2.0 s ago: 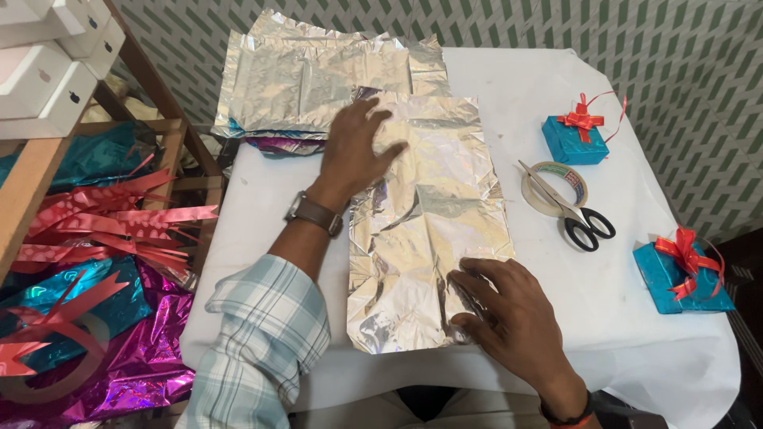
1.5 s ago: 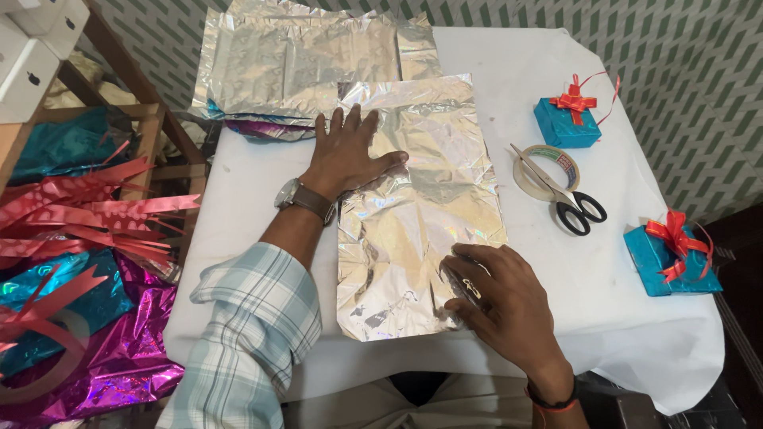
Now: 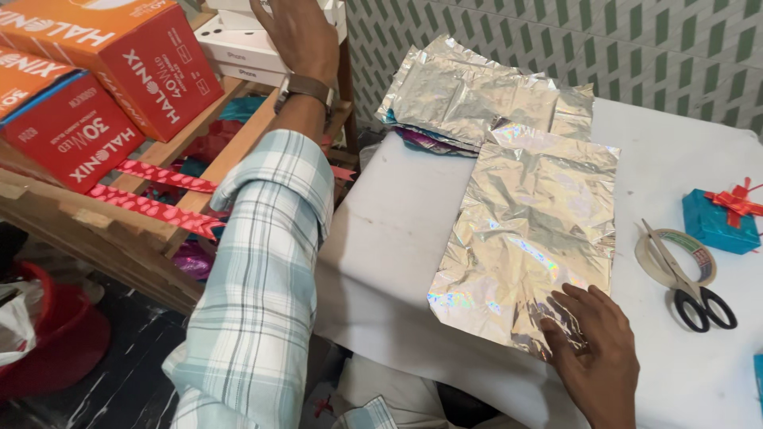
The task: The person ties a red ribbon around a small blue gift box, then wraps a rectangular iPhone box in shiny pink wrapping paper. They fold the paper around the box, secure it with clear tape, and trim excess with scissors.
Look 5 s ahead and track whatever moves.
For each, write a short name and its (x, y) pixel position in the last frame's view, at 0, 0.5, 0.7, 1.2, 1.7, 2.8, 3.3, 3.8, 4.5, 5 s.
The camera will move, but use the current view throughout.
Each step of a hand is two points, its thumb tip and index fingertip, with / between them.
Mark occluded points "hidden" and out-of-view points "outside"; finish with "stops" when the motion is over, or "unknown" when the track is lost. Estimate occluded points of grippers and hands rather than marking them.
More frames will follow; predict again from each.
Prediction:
pink and silver foil wrapping sheet: (533, 236) (531, 234) (532, 234) (530, 235) (556, 275) (556, 275) (556, 275) (556, 275) (542, 268) (534, 274)
iPhone box with blue phone picture: hidden hidden hidden (476, 1) (609, 274) (575, 219) (564, 244) (564, 243) (568, 242) (570, 249)
left hand: (308, 9)/outside outside (289, 1)/outside (424, 38)/outside (542, 233)/(573, 212) (526, 189)/(531, 170) (542, 206)/(534, 170) (553, 246)/(557, 202) (536, 265)/(545, 203) (534, 272)/(543, 208)
right hand: (544, 322)/(558, 296) (543, 319)/(558, 295) (544, 318)/(558, 294) (562, 315)/(573, 291) (681, 371)/(689, 314) (628, 341)/(659, 312) (635, 339)/(654, 314) (662, 341)/(653, 318) (581, 316)/(585, 305) (581, 319)/(588, 307)

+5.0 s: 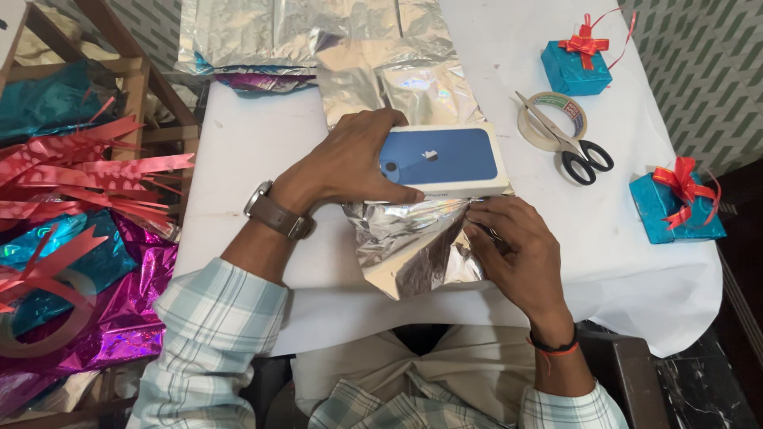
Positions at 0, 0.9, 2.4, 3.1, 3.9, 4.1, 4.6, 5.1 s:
pink and silver foil wrapping sheet: (411, 205) (438, 159) (427, 163) (430, 156) (419, 164) stops
iPhone box with blue phone picture: (436, 161) (389, 34) (562, 298) (475, 298) (558, 276) (540, 282) (484, 235) (489, 217)
left hand: (411, 202)/(397, 124) (354, 46)/(379, 32) (418, 231)/(392, 170) (376, 216)/(349, 160) (428, 330)/(421, 248) (489, 359)/(507, 347) (400, 224)/(419, 204) (416, 242)/(418, 200)
right hand: (469, 229)/(470, 214) (472, 237)/(477, 220) (579, 319)/(552, 262) (479, 317)/(478, 314) (568, 301)/(551, 280) (582, 294)/(542, 271) (551, 270)/(533, 237) (538, 249)/(529, 214)

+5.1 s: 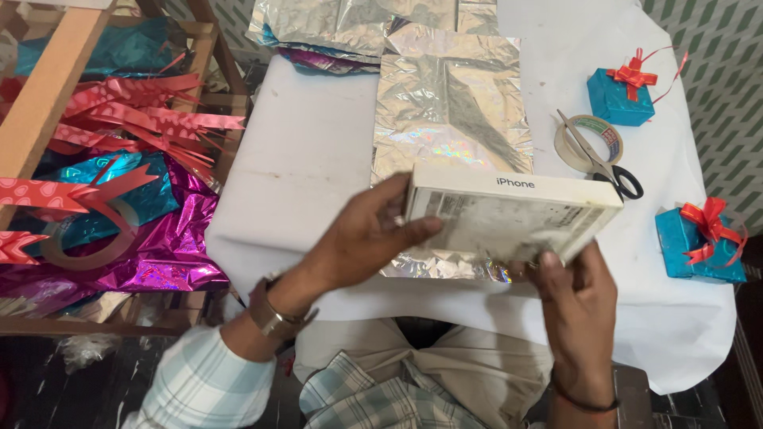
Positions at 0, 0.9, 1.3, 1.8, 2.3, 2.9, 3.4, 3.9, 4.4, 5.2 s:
pink and silver foil wrapping sheet: (452, 137) (452, 137) (467, 131) (476, 127) (470, 199) (472, 165) (473, 160) (468, 155) (453, 152) (448, 151)
iPhone box with blue phone picture: (510, 214) (465, 177) (464, 177) (476, 168) (488, 153) (463, 110) (436, 78) (371, 123) (325, 168) (315, 169)
left hand: (438, 223)/(445, 187) (385, 187)/(424, 153) (435, 194)/(435, 134) (461, 206)/(483, 121) (471, 189)/(482, 109) (453, 116)/(460, 91) (423, 71)/(433, 68) (363, 130)/(364, 92) (367, 204)/(359, 140) (400, 239)/(392, 207)
right hand: (553, 254)/(549, 221) (508, 228)/(510, 147) (482, 277)/(494, 230) (457, 302)/(472, 245) (461, 293)/(471, 245) (461, 293)/(470, 245) (463, 293)/(471, 245) (469, 293)/(475, 246) (460, 164)/(461, 154) (456, 123)/(458, 124)

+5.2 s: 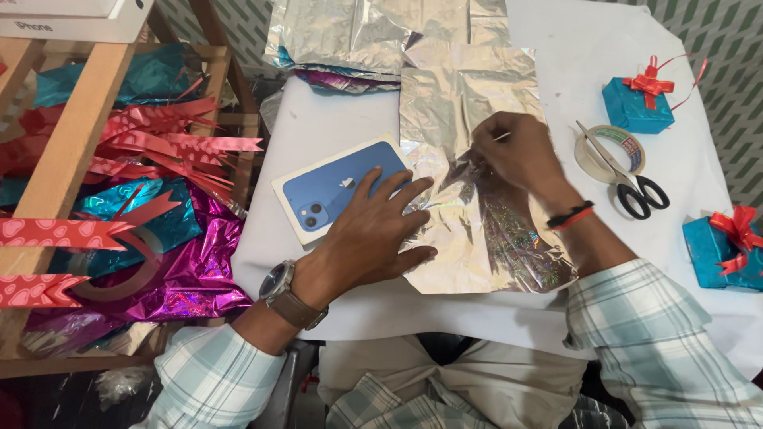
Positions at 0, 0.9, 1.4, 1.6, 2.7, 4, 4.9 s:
pink and silver foil wrapping sheet: (475, 167) (494, 170) (494, 170) (494, 170) (480, 209) (478, 225) (486, 130)
iPhone box with blue phone picture: (341, 188) (349, 182) (355, 185) (357, 181) (502, 172) (499, 179) (493, 184)
left hand: (429, 257)/(419, 224) (386, 208)/(383, 187) (375, 221)/(346, 150) (365, 230)/(339, 144) (486, 213)/(508, 140) (483, 217)/(487, 146) (496, 195)/(489, 146)
right hand: (478, 136)/(479, 137) (715, 303)/(727, 303) (695, 312)/(707, 290) (605, 305)/(627, 271) (537, 310)/(546, 264) (527, 301)/(522, 271) (527, 274)/(516, 255)

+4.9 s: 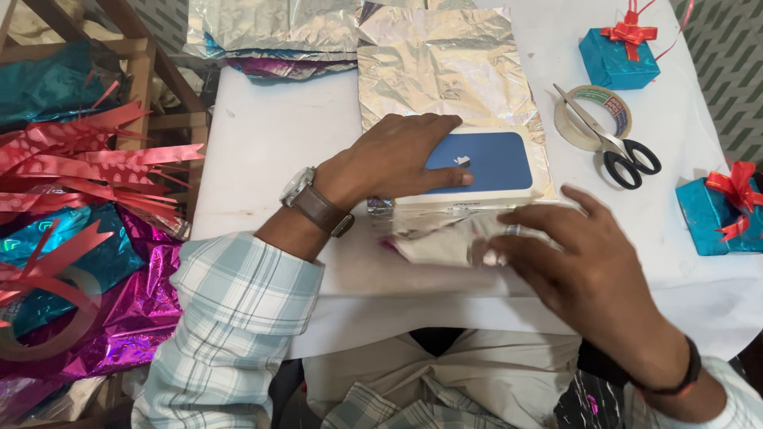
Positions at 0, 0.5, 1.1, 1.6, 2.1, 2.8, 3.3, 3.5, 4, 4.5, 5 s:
left hand: (469, 180)/(456, 125) (468, 180)/(454, 128) (466, 166)/(457, 128) (457, 150)/(460, 127) (419, 110)/(429, 92) (381, 164)/(355, 111) (459, 176)/(435, 129) (458, 174)/(434, 130) (450, 169)/(431, 133) (389, 148)/(382, 119) (377, 153)/(379, 121)
right hand: (510, 263)/(497, 245) (506, 292)/(488, 268) (510, 273)/(498, 256) (494, 152)/(500, 142) (475, 160)/(477, 145) (471, 157)/(477, 144) (483, 140)/(478, 94) (493, 197)/(501, 155) (482, 216)/(510, 151) stops

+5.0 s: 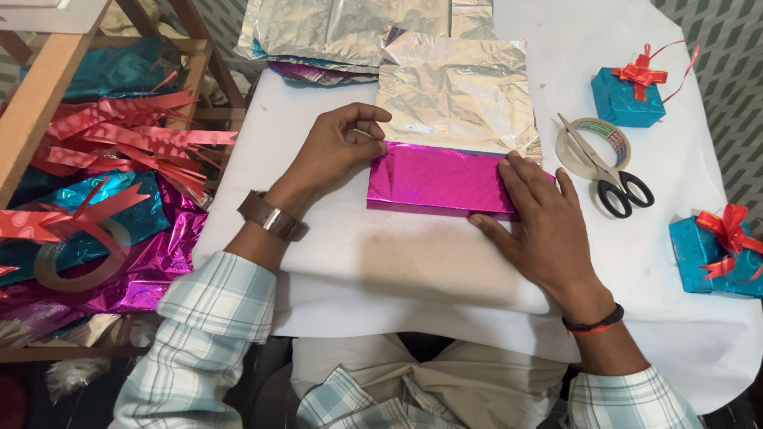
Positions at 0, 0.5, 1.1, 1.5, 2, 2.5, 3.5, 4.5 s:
iPhone box with blue phone picture: (451, 179) (455, 177) (457, 175) (462, 174) stops
black-handled scissors: (608, 174) (608, 174) (608, 174) (608, 174) (608, 174) (608, 174) (630, 141) (539, 208)
clear tape roll: (593, 147) (593, 147) (593, 147) (593, 147) (593, 147) (593, 147) (593, 147) (533, 162)
left hand: (383, 150)/(389, 121) (381, 149)/(387, 124) (430, 128)/(433, 105) (482, 174)/(474, 166) (494, 179)/(475, 173) (493, 174)/(477, 171) (486, 172)/(480, 164) (481, 169)/(487, 133)
right hand: (473, 222)/(502, 163) (473, 219)/(503, 161) (475, 216)/(506, 160) (503, 198)/(545, 142) (551, 179)/(579, 150) (560, 181)/(553, 170) (609, 143)/(625, 140) (518, 211)/(534, 192)

